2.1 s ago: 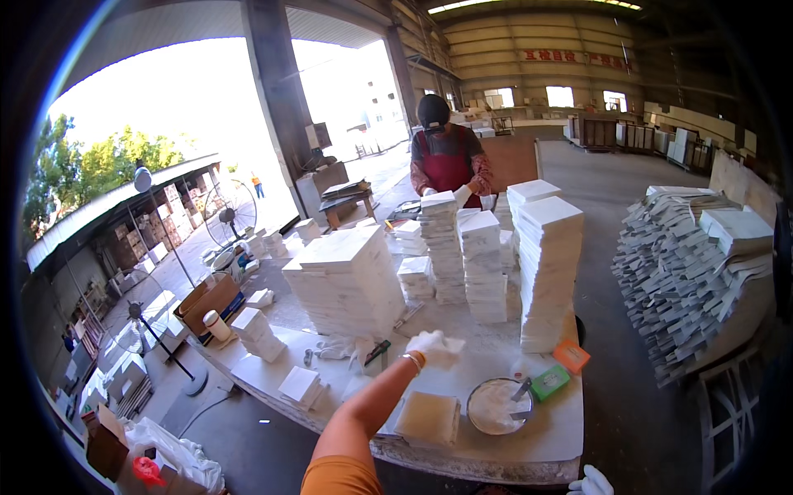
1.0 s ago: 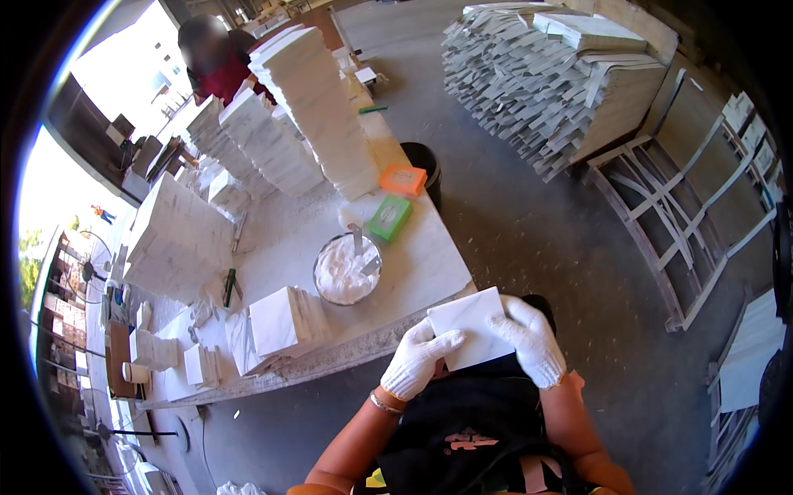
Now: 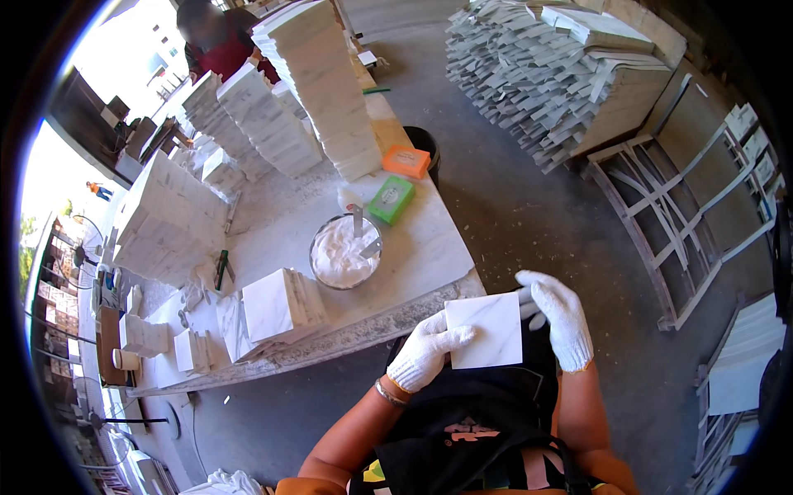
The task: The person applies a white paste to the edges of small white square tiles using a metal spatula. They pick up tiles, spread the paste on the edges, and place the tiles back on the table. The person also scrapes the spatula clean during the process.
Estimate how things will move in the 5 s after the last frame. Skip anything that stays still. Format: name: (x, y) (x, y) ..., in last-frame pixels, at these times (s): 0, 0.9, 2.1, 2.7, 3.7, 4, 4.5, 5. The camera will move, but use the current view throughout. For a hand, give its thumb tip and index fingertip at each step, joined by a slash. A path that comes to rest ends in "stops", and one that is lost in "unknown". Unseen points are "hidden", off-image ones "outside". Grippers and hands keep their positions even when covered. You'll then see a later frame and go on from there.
white square marble tile: (486, 330) (496, 309) (466, 304) (456, 301) (451, 304) (428, 303) (376, 301) (376, 301)
left hand: (473, 332)/(479, 311) (448, 329)/(464, 318) (437, 322)/(453, 313) (434, 317)/(443, 312) (430, 323)/(440, 311) (406, 319)/(418, 301) (370, 308)/(373, 294) (366, 307)/(368, 292)
right hand: (535, 286)/(522, 279) (524, 297)/(511, 289) (491, 306)/(482, 294) (481, 302)/(473, 290) (494, 321)/(516, 272) (459, 298)/(461, 277) (407, 252)/(407, 242) (380, 249)/(378, 241)

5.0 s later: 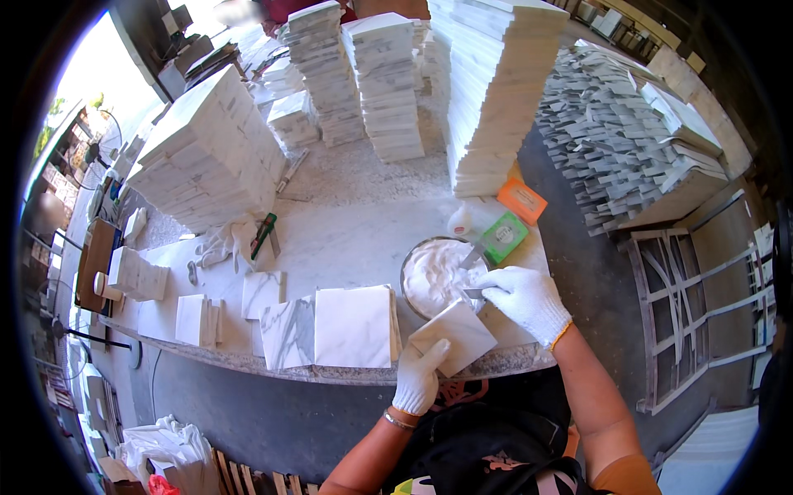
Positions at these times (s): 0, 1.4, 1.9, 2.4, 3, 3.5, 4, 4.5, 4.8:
right hand: (486, 290)/(482, 280) (504, 287)/(496, 277) (504, 284)/(499, 273) (490, 283)/(481, 276) (501, 287)/(493, 275) (503, 291)/(494, 281) (506, 285)/(500, 275) (492, 228)/(494, 210) (465, 230)/(465, 211)

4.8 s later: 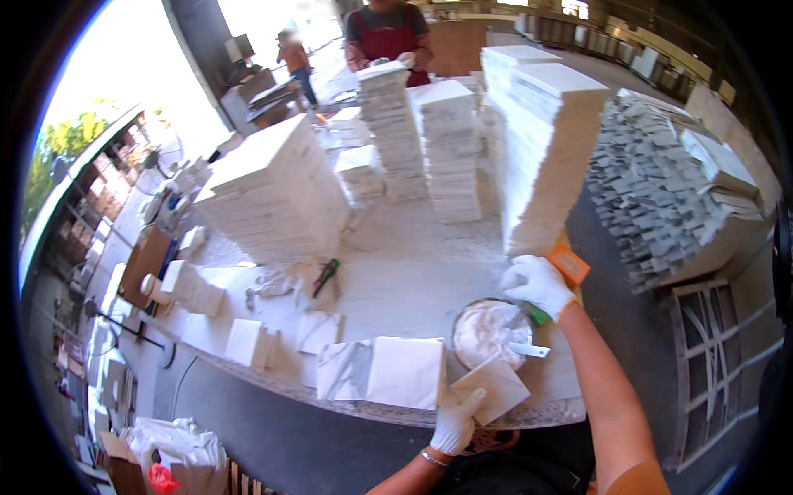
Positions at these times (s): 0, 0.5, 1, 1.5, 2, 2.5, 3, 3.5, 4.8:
small white glue bottle: (509, 280) (560, 339) (538, 357) (537, 360) (537, 359) (536, 358) (536, 359) (541, 352) (507, 284)
right hand: (511, 290)/(513, 272) (557, 352)/(557, 328) (538, 368)/(536, 350) (534, 371)/(534, 352) (533, 371)/(536, 352) (536, 369)/(536, 352) (532, 371)/(533, 354) (541, 363)/(540, 348) (549, 286)/(549, 276)

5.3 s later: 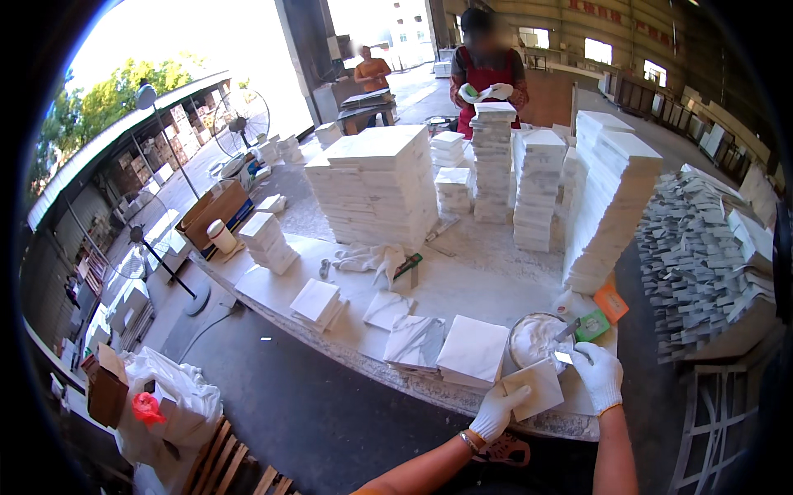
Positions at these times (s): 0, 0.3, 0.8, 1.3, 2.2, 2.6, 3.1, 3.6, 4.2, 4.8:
right hand: (576, 354)/(579, 348) (569, 361)/(569, 352) (564, 367)/(562, 353) (567, 371)/(566, 359) (584, 361)/(582, 354) (578, 355)/(574, 350) (568, 353)/(563, 350) (577, 355)/(569, 350) (574, 357)/(570, 349) (574, 362)/(570, 354)

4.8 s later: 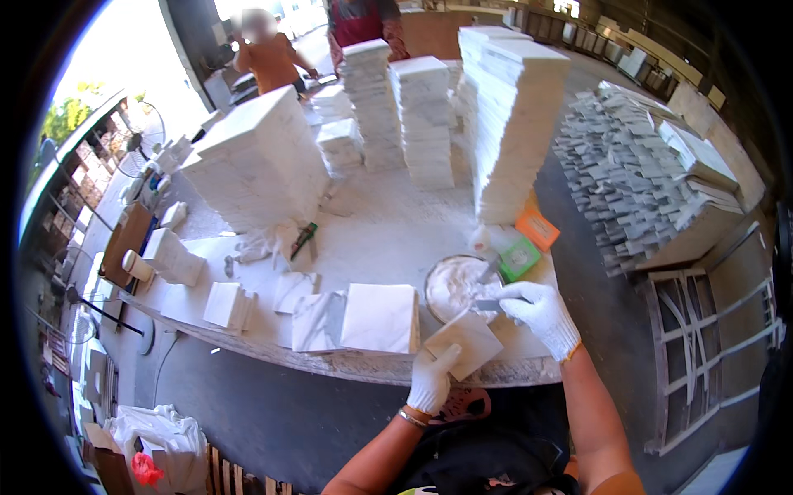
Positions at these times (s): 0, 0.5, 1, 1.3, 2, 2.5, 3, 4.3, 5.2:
white square marble tile: (463, 344) (466, 343) (462, 343) (469, 323) (469, 313) (518, 331) (522, 332) (524, 343) (524, 343)
flat metal spatula blade: (489, 304) (495, 291) (503, 282) (527, 297) (542, 319) (562, 336) (574, 338) (577, 428) (573, 430)
left hand: (456, 350)/(458, 336) (458, 346)/(462, 332) (452, 339)/(455, 325) (454, 320)/(454, 308) (473, 298)/(463, 289) (518, 322)/(513, 320) (522, 324)/(498, 314) (464, 365)/(465, 344) (460, 368)/(463, 344)
right hand: (506, 306)/(499, 297) (505, 293)/(500, 287) (514, 295)/(512, 281) (539, 309)/(540, 294) (551, 333)/(553, 318) (568, 348)/(565, 339) (576, 357)/(579, 342) (578, 434)/(577, 432) (577, 436)/(573, 437)

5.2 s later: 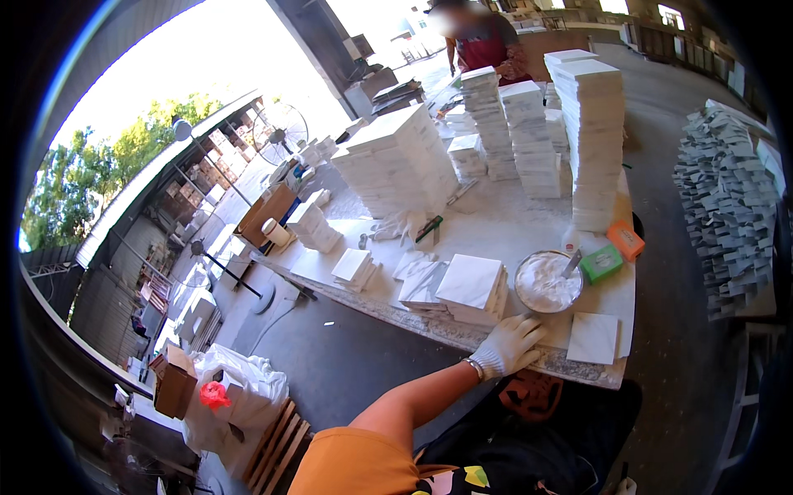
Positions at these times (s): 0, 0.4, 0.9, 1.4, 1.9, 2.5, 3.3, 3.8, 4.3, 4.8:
flat metal spatula blade: (624, 471) (626, 471) (627, 470) (616, 472) (609, 480) (666, 449) (567, 362) (573, 368) (555, 363) (522, 363)
left hand: (536, 354)/(543, 330) (536, 351)/(543, 329) (538, 352)/(545, 328) (532, 353)/(539, 328) (530, 356)/(537, 330) (543, 353)/(548, 331) (563, 371)/(569, 365) (537, 348)/(540, 354) (559, 374)/(572, 376) (521, 374)/(533, 383)
right hand: (625, 478)/(621, 479) (627, 478)/(622, 480) (628, 478)/(626, 478) (614, 483)/(614, 482) (604, 487)/(609, 480) (659, 460)/(671, 449) (577, 384)/(591, 352) (587, 386)/(597, 358) (568, 386)/(579, 359) (590, 274)/(599, 262)

